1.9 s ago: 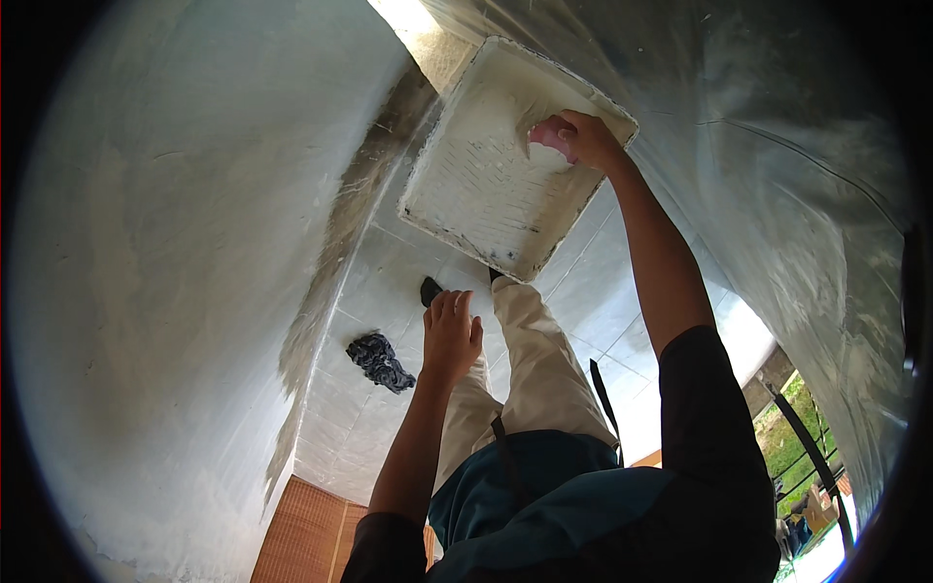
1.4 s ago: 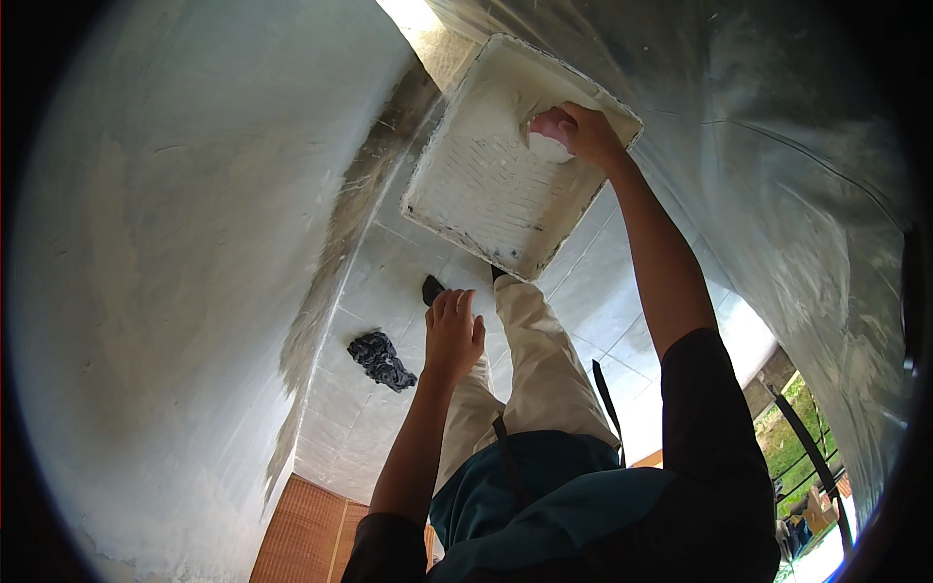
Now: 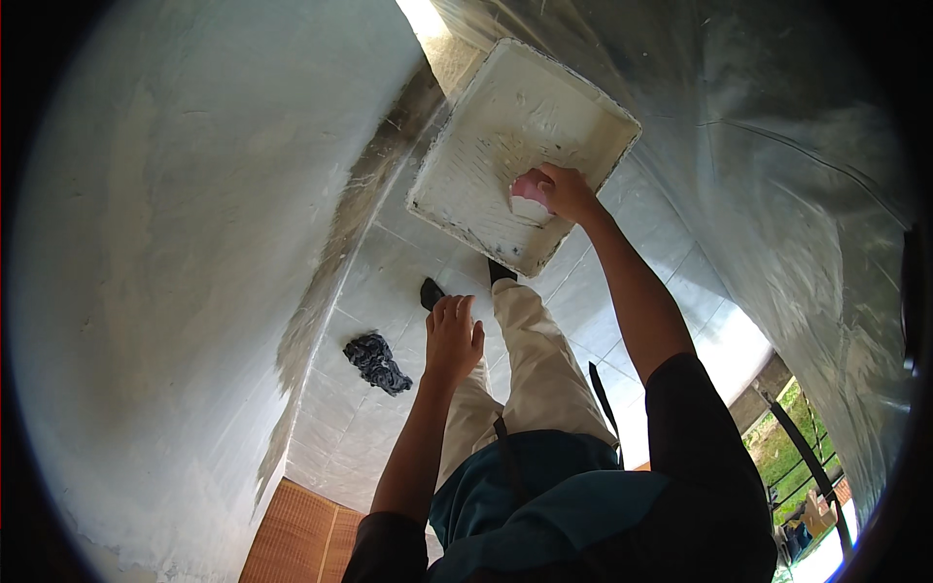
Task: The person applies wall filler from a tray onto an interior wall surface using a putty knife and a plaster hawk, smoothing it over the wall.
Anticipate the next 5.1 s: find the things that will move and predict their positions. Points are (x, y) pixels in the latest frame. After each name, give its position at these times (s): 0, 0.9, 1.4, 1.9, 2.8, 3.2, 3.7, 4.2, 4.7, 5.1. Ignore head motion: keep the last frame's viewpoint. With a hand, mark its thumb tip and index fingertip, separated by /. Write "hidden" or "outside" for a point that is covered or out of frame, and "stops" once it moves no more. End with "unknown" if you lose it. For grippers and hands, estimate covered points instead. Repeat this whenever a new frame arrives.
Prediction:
pink plastic putty scraper: (531, 195) (527, 201) (507, 217) (430, 248) (198, 385) (152, 405) (129, 472) (135, 527) (132, 522) (129, 495)
left hand: (477, 325)/(471, 297) (468, 335)/(458, 308) (449, 339)/(437, 310) (368, 367)/(348, 346) (226, 443)/(198, 438) (196, 474)/(172, 474) (177, 512)/(157, 514) (157, 561)/(149, 575) stops
right hand: (538, 185)/(539, 177) (538, 192)/(538, 180) (518, 203)/(517, 192) (436, 240)/(427, 229) (188, 389)/(174, 359) (145, 407)/(130, 382) (137, 483)/(117, 457) (154, 532)/(133, 522) (157, 513)/(139, 534) (147, 490)/(133, 505)

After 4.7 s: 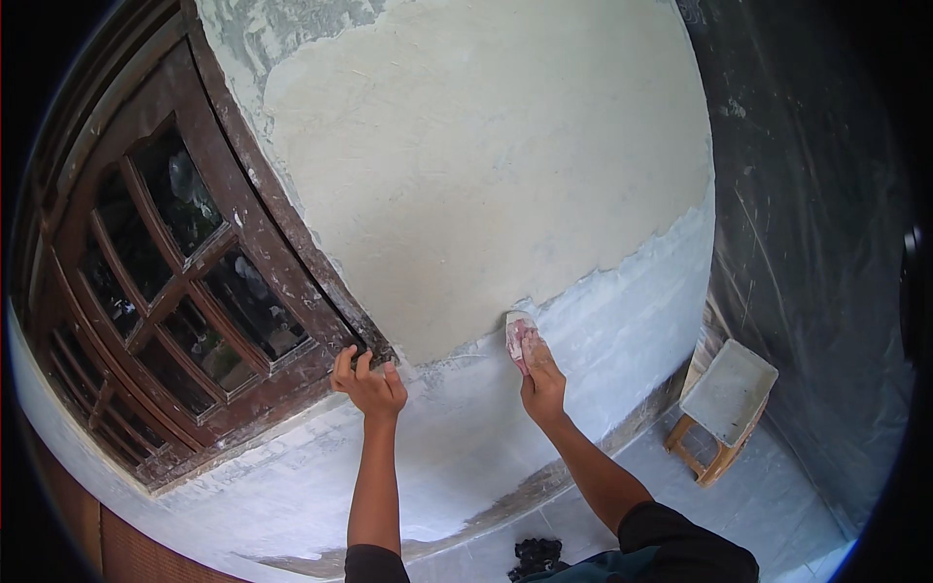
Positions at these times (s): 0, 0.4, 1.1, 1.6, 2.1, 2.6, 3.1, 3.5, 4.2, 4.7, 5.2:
pink plastic putty scraper: (520, 338) (508, 346) (542, 345) (550, 298) (554, 302) (524, 318) (556, 301) (561, 299) (533, 308) (561, 302) (562, 304)
right hand: (531, 366)/(524, 341) (511, 365)/(504, 348) (558, 353)/(556, 340) (566, 298)/(568, 285) (562, 304)/(566, 291) (544, 313)/(548, 299) (566, 302)/(569, 290) (570, 299)/(573, 287) (554, 306)/(557, 295) (570, 302)/(575, 290) (574, 305)/(579, 294)

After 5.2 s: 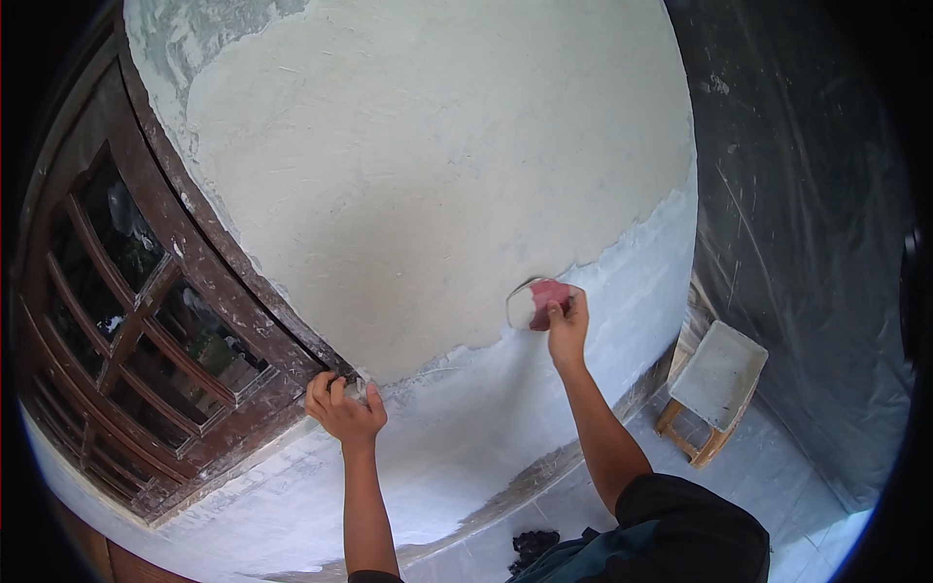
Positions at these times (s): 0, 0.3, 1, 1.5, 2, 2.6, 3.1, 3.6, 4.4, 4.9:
pink plastic putty scraper: (538, 303) (519, 314) (510, 326) (484, 324) (533, 307) (547, 306) (521, 313) (524, 312) (607, 348) (659, 387)
left hand: (369, 384)/(341, 378) (365, 381)/(341, 373) (440, 412)/(451, 389) stops
right hand: (551, 303)/(556, 291) (535, 311)/(540, 298) (528, 320)/(532, 308) (506, 317)/(508, 304) (545, 305)/(549, 293) (559, 304)/(565, 293) (533, 312)/(539, 300) (535, 311)/(540, 300) (617, 345)/(620, 339) (668, 391)/(671, 383)

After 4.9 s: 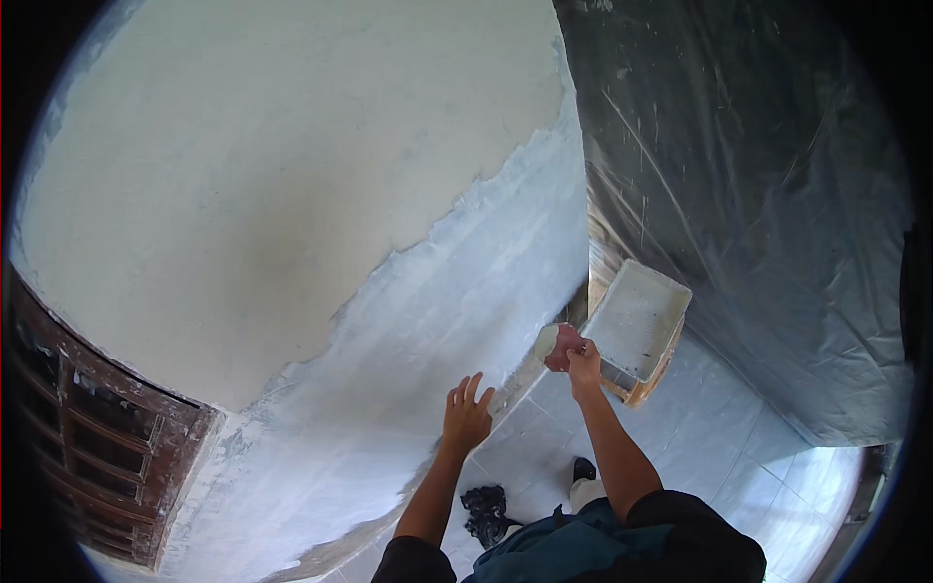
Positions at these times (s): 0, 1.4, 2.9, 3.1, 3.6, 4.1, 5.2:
pink plastic putty scraper: (558, 347) (638, 388) (671, 317) (670, 323) (658, 327) (626, 353) (492, 309)
left hand: (486, 412)/(493, 392) (577, 432)/(579, 413) (614, 389)/(613, 370) (612, 393)/(612, 375) (613, 398)/(611, 380) (592, 404)/(588, 385) (447, 380)/(439, 356)
right hand: (568, 350)/(572, 341) (645, 390)/(647, 384) (669, 308)/(674, 316) (673, 314)/(676, 320) (662, 318)/(665, 321) (630, 346)/(629, 347) (503, 304)/(502, 293)

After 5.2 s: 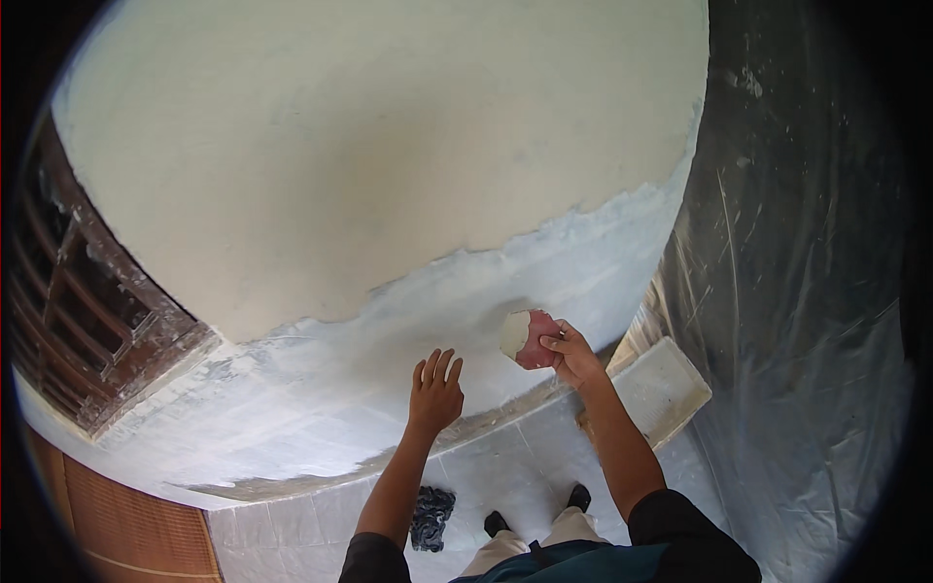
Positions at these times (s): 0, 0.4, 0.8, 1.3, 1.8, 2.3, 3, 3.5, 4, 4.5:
pink plastic putty scraper: (529, 338) (471, 331) (459, 327) (432, 318) (420, 315) (412, 304) (413, 310) (416, 311) (419, 344) (405, 295)
left hand: (455, 387)/(458, 361) (407, 371)/(412, 347) (395, 368)/(401, 348) (363, 371)/(364, 350) (356, 362)/(361, 342) (362, 363)/(364, 341) (360, 365)/(364, 345) (360, 368)/(371, 347) (368, 373)/(383, 338) (369, 374)/(385, 337)
right hand: (542, 339)/(545, 327) (483, 340)/(482, 310) (468, 341)/(463, 311) (441, 339)/(444, 341) (419, 340)/(423, 348) (405, 332)/(404, 337) (400, 334)/(401, 333) (405, 335)/(407, 334) (435, 362)/(430, 363) (419, 295)/(419, 277)

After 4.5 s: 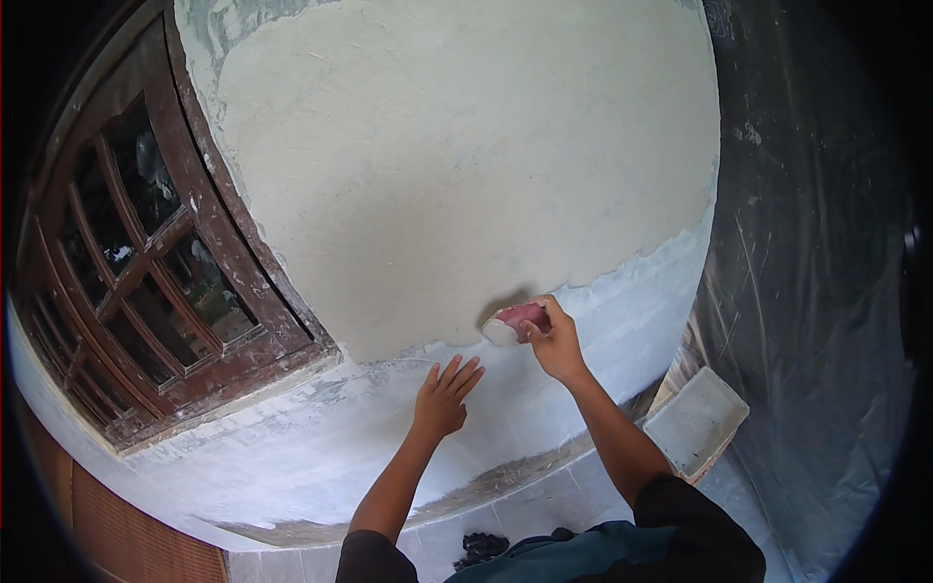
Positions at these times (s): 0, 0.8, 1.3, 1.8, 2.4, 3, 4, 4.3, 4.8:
pink plastic putty scraper: (516, 324) (537, 314) (514, 315) (538, 309) (552, 312) (547, 307) (555, 314) (564, 307) (557, 306)
right hand: (527, 324)/(529, 307) (547, 315)/(552, 300) (529, 314)/(534, 299) (551, 308)/(555, 295) (557, 310)/(562, 295) (557, 306)/(561, 291) (561, 312)/(566, 297) (568, 307)/(575, 292) (559, 307)/(566, 293)

